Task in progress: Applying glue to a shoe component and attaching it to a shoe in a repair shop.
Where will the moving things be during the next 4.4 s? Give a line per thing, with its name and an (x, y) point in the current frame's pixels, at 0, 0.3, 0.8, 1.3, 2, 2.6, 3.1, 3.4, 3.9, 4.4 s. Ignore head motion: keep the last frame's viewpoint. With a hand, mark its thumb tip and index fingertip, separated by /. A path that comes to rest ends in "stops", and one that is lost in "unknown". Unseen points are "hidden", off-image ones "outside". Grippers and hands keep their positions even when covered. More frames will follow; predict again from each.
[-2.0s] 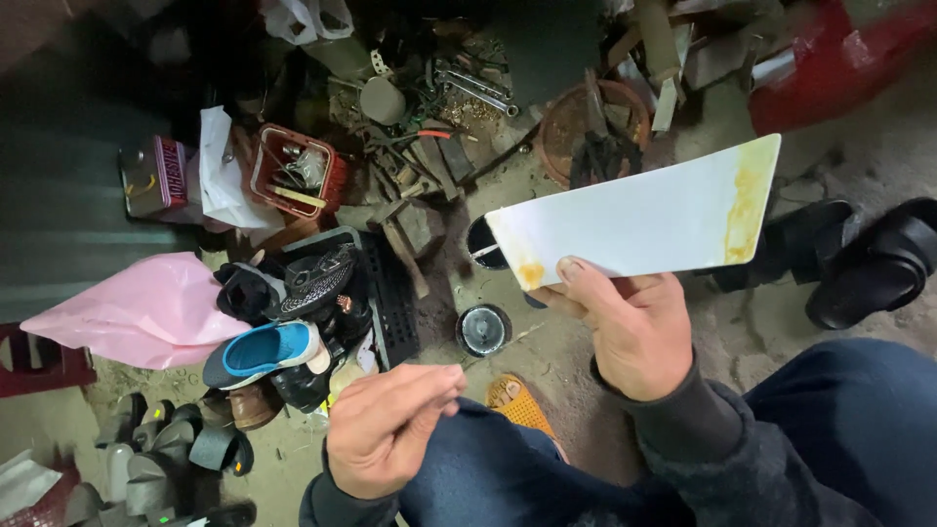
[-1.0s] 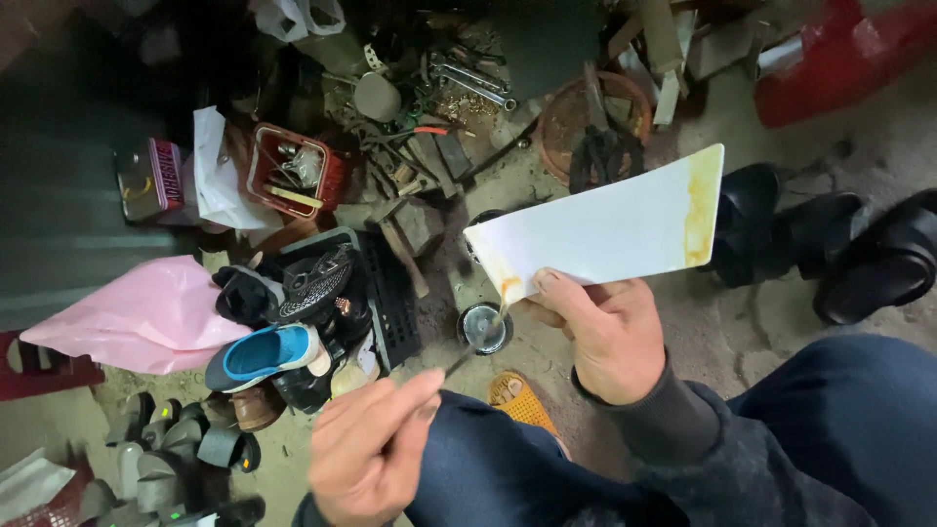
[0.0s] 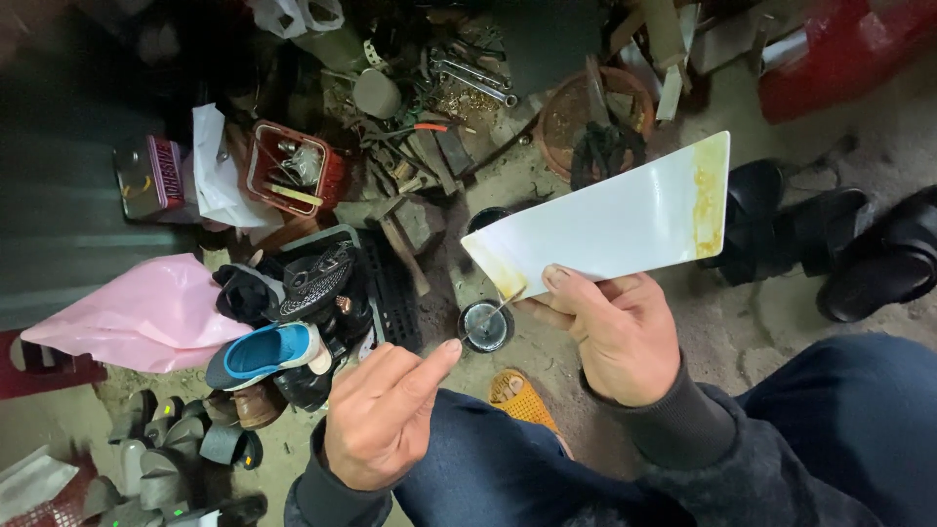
white shoe strap with glued ends: (608, 227) (592, 227) (592, 226) (612, 232) (625, 243) (601, 233) (605, 232) (604, 244) (601, 235) (594, 237)
green-handled glue applicator blade: (466, 337) (455, 360) (414, 338) (419, 322) (450, 365) (440, 331) (367, 309) (464, 363) (444, 332) (419, 319)
left hand: (430, 368)/(450, 342) (432, 381)/(446, 360) (396, 367)/(400, 347) (404, 357)/(411, 335) (433, 389)/(438, 368) (425, 355)/(428, 338) (352, 351)/(358, 330) (445, 382)/(452, 365) (426, 354)/(430, 338) (399, 341)/(403, 327)
right hand: (555, 272)/(540, 243) (546, 277)/(536, 278) (541, 275)/(537, 237) (546, 282)/(539, 253) (556, 269)/(555, 230) (538, 276)/(535, 254) (549, 268)/(544, 236) (546, 268)/(545, 232) (540, 275)/(535, 261) (538, 279)/(532, 254)

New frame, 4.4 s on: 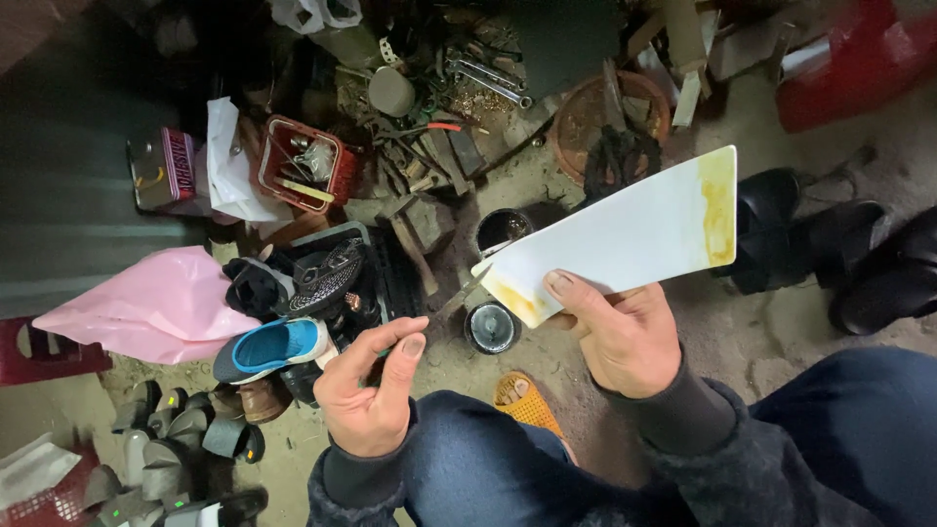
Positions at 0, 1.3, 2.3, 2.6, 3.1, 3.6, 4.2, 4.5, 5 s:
white shoe strap with glued ends: (615, 240) (582, 246) (604, 232) (617, 222) (599, 232) (611, 222) (641, 238) (638, 234) (630, 235)
green-handled glue applicator blade: (435, 318) (443, 352) (443, 313) (424, 298) (435, 304) (434, 301) (478, 323) (466, 341) (481, 329)
left hand: (414, 339)/(419, 326) (415, 366)/(431, 348) (427, 325)/(434, 319) (402, 314)/(410, 304) (419, 314)/(429, 307) (416, 334)/(419, 311) (455, 353)/(475, 331) (446, 372)/(465, 351) (455, 364)/(477, 343)
right hand: (557, 281)/(550, 256) (554, 299)/(528, 278) (541, 255)/(545, 248) (548, 244)/(548, 250) (529, 256)/(536, 256) (557, 258)/(555, 216) (564, 264)/(569, 227) (563, 259)/(567, 211) (557, 269)/(558, 272)

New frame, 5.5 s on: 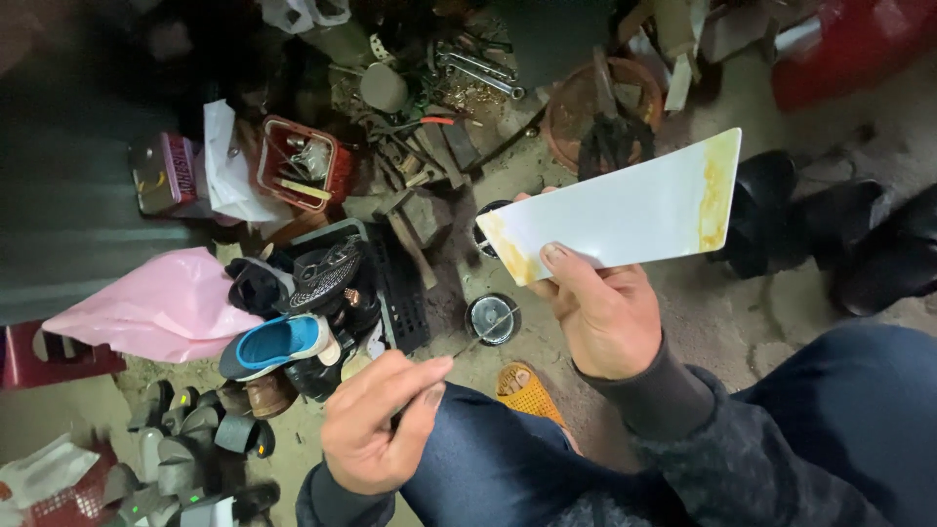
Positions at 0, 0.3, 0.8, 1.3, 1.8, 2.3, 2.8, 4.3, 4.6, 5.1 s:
white shoe strap with glued ends: (618, 215) (592, 231) (579, 221) (550, 263) (575, 236) (675, 168) (672, 176) (636, 203) (608, 220) (642, 197)
green-handled glue applicator blade: (457, 354) (444, 325) (405, 314) (445, 356) (432, 353) (424, 267) (491, 230) (417, 258) (382, 338) (387, 315)
left hand: (438, 382)/(446, 361) (426, 349)/(430, 331) (384, 337)/(387, 322) (419, 375)/(435, 356) (403, 367)/(423, 356) (443, 265)/(437, 255) (498, 226)/(497, 218) (397, 260)/(407, 255) (363, 339)/(369, 329) (391, 315)/(404, 302)
right hand: (546, 250)/(545, 203) (531, 271)/(527, 216) (531, 275)/(511, 237) (543, 309)/(506, 281) (554, 295)/(510, 257) (601, 240)/(588, 201) (603, 227)/(613, 212) (577, 243)/(586, 231) (558, 263)/(548, 230) (587, 243)/(578, 234)

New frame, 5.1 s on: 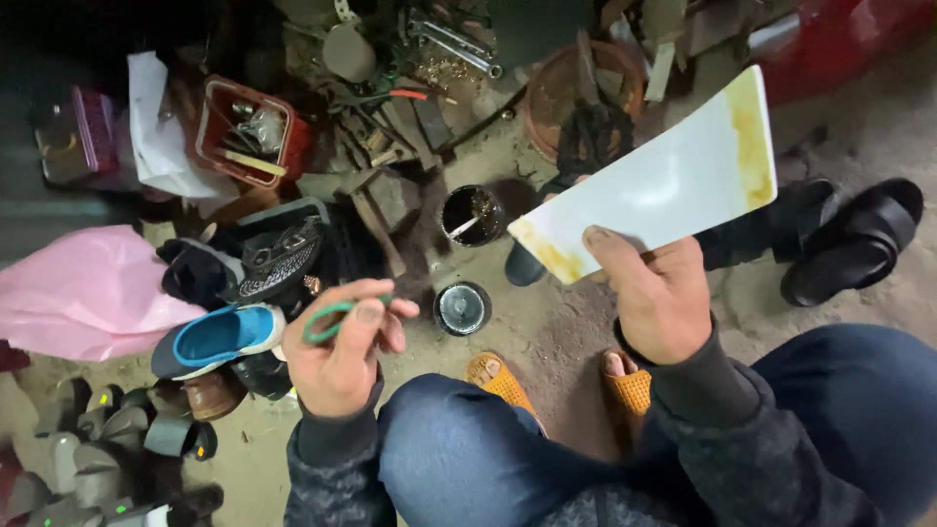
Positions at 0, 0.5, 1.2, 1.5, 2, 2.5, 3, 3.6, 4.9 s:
white shoe strap with glued ends: (656, 186) (643, 203) (631, 224) (632, 237) (656, 237) (625, 209) (600, 225) (591, 213) (497, 75)
green-handled glue applicator blade: (373, 305) (428, 320) (463, 374) (425, 321) (469, 337) (478, 358) (417, 341) (373, 307) (391, 383)
left hand: (378, 304)/(392, 290) (420, 343)/(433, 326) (452, 401)/(460, 392) (417, 347)/(430, 337) (462, 376)/(471, 360) (462, 390)/(475, 381) (407, 353)/(419, 339) (347, 327)/(359, 313) (413, 371)/(431, 342)
right hand: (595, 233)/(584, 222) (573, 253)/(577, 265) (563, 261)/(560, 203) (567, 269)/(559, 212) (579, 265)/(572, 206) (570, 249)/(562, 188) (561, 261)/(530, 209) (551, 266)/(517, 217) (485, 117)/(454, 119)

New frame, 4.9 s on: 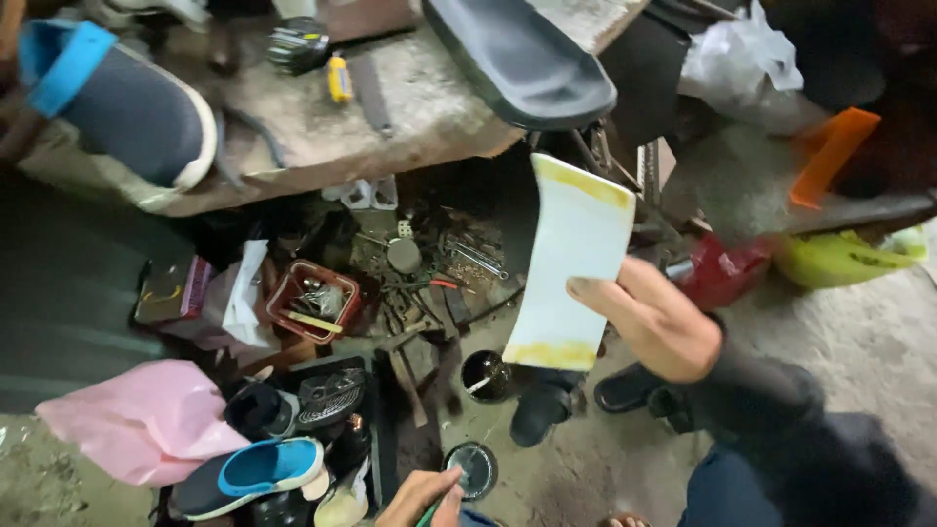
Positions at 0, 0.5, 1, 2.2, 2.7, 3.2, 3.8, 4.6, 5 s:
white shoe strap with glued ends: (571, 266) (395, 40) hidden hidden hidden hidden hidden hidden hidden
green-handled glue applicator blade: (435, 505) (423, 506) (391, 492) hidden (488, 465) (439, 429) (441, 397) (447, 396) (455, 440)
dark glue can: (488, 376) (488, 376) (488, 376) (488, 376) (488, 376) (488, 376) (488, 376) (476, 383) (485, 456)
round metal can lid: (471, 470) (471, 470) (471, 470) (471, 470) (499, 455) (479, 372) (472, 371) (474, 378) (484, 455)
left hand: (457, 492)/(471, 466) (449, 480)/(464, 469) (405, 497)/(399, 494) unknown
right hand: (572, 279)/(544, 284) (399, 57)/(395, 12) (519, 267)/(557, 255) (515, 458)/(516, 451) (490, 450)/(486, 422) (480, 406)/(469, 354) (471, 399)/(462, 351) (471, 401)/(474, 357) (491, 431)/(495, 424)

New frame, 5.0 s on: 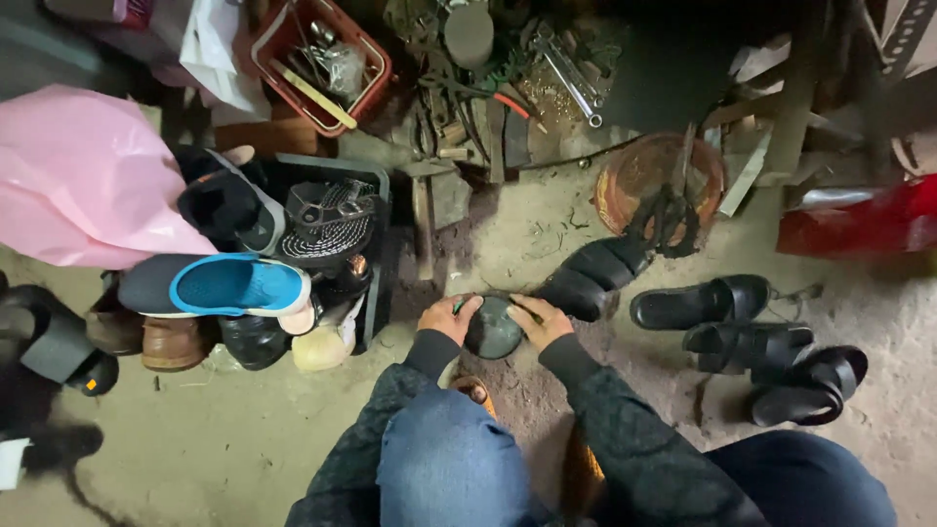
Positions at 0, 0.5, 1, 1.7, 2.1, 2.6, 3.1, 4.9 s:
green-handled glue applicator blade: (466, 303) (459, 302) (437, 313) (487, 302) (491, 286) (497, 265) (503, 245) (503, 245)
dark glue can: (492, 328) (492, 325) (484, 320) (494, 325) (511, 283) (515, 239) (510, 255) (510, 255)
round metal can lid: (492, 326) (492, 322) (482, 318) (494, 322) (509, 280) (512, 235) (506, 250) (506, 250)
left hand: (480, 296)/(462, 300) (473, 298)/(459, 296) (455, 310)/(448, 307) (511, 356)/(488, 295) (527, 317)/(505, 252) (542, 268)/(512, 202) (404, 410)/(398, 375) outside
right hand: (508, 307)/(512, 298) (495, 328)/(512, 291) (491, 360)/(503, 291) (545, 336)/(543, 323) (607, 365)/(600, 340) (584, 345)/(592, 338) (643, 440)/(636, 395) (415, 322)/(435, 251)

